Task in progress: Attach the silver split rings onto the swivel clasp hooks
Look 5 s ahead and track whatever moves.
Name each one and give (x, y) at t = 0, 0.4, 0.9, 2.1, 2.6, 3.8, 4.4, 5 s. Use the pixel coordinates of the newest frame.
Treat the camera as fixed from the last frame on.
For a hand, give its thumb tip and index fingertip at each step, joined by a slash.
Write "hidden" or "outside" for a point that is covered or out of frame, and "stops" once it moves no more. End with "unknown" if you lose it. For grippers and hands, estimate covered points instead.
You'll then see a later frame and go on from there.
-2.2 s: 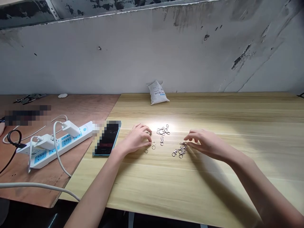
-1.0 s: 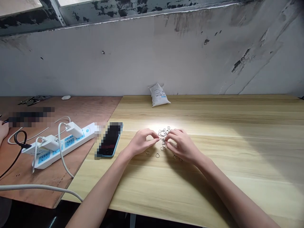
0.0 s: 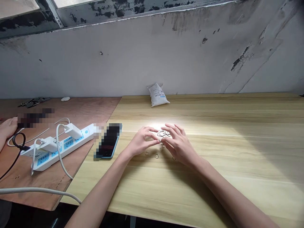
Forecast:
silver split ring: hidden hidden hidden hidden (162, 145) (160, 140) stops
silver swivel clasp hook: hidden hidden hidden (177, 148) (174, 146) (165, 140) stops
right hand: (164, 141)/(161, 142) (167, 143)/(164, 144) (168, 140)/(168, 143) (182, 147)/(183, 150) (179, 147)/(181, 151) (167, 139)/(167, 141) (166, 139)/(165, 141) (162, 139)/(161, 140)

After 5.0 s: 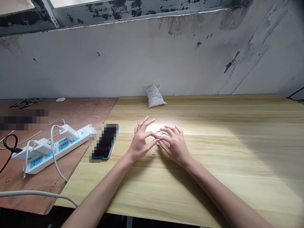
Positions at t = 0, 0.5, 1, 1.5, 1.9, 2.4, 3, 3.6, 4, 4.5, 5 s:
silver split ring: hidden hidden hidden (142, 146) (146, 145) (153, 136) (153, 136) (156, 141) (157, 141) (158, 139) (158, 137)
silver swivel clasp hook: hidden hidden hidden hidden (169, 150) (168, 145) (162, 142) (160, 141) stops
left hand: (158, 139)/(158, 140) (158, 138)/(156, 135) (156, 139)/(155, 140) (144, 141)/(143, 140) (147, 143)/(147, 146) (151, 139)/(154, 137) (151, 138)/(154, 139) (155, 141)/(155, 142) (156, 141)/(156, 142) (159, 140)/(158, 140) (158, 138)/(157, 138)
right hand: (159, 140)/(157, 141) (159, 140)/(156, 140) (161, 142)/(156, 143) (165, 136)/(164, 139) (172, 150)/(173, 151) (172, 147)/(172, 150) (164, 141)/(164, 145) (162, 140)/(164, 142) (160, 141)/(160, 140) (158, 140)/(158, 139) (159, 140)/(158, 140)

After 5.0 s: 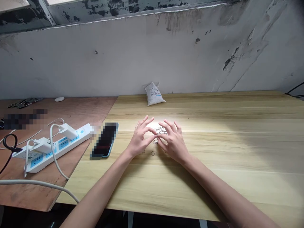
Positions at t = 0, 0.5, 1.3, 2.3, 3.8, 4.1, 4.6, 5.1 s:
silver split ring: (143, 151) (143, 151) (143, 151) (145, 151) (156, 141) (156, 140) (156, 135) (155, 137)
silver swivel clasp hook: hidden hidden (167, 149) (166, 144) (160, 140) (158, 141) (157, 137) (157, 138)
left hand: (157, 135)/(157, 136) (156, 136)/(155, 135) (149, 135)/(149, 134) (146, 150)/(144, 151) (155, 141)/(154, 142) (156, 140)/(155, 141) (156, 136)/(156, 137) (153, 137)/(152, 138)
right hand: (159, 138)/(157, 137) (160, 138)/(158, 138) (167, 132)/(164, 133) (170, 143)/(171, 146) (162, 138)/(163, 140) (157, 143)/(157, 138) (158, 139)/(155, 138) (159, 139)/(157, 139)

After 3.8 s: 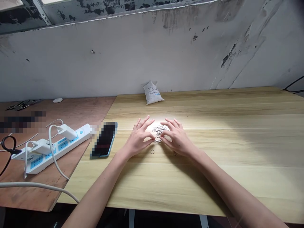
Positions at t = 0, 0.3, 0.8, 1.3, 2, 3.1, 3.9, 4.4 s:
silver split ring: hidden hidden hidden hidden (153, 153) (155, 144) stops
silver swivel clasp hook: (176, 151) (176, 151) (176, 151) (176, 151) (176, 151) (159, 144) stops
left hand: (154, 139)/(153, 141) (155, 138)/(155, 139) (155, 134)/(155, 135) (152, 136)/(152, 136) (154, 154)/(154, 154) (155, 144)/(154, 145) (155, 142)/(152, 143) (156, 145)/(155, 144)
right hand: (161, 136)/(162, 138) (156, 142)/(157, 137) (157, 137)/(155, 137) (158, 137)/(156, 138) (171, 145)/(183, 149) (162, 144)/(162, 148) (160, 141)/(160, 143) (164, 142)/(163, 145)

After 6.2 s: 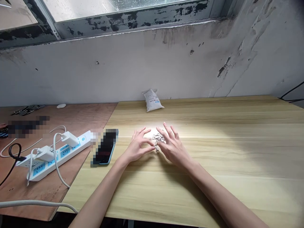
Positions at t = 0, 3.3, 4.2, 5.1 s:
right hand: (160, 145)/(160, 146) (196, 141)/(191, 116) (156, 147)/(157, 148) (158, 143)/(161, 147)

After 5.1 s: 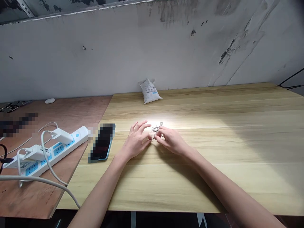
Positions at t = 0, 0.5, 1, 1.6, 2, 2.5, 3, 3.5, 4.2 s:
right hand: (156, 136)/(159, 140) (155, 138)/(157, 141) (159, 141)/(158, 143) (156, 142)/(155, 139) (157, 140)/(153, 140) (156, 144)/(155, 146) (156, 142)/(156, 143) (155, 140)/(155, 143) (156, 139)/(156, 141)

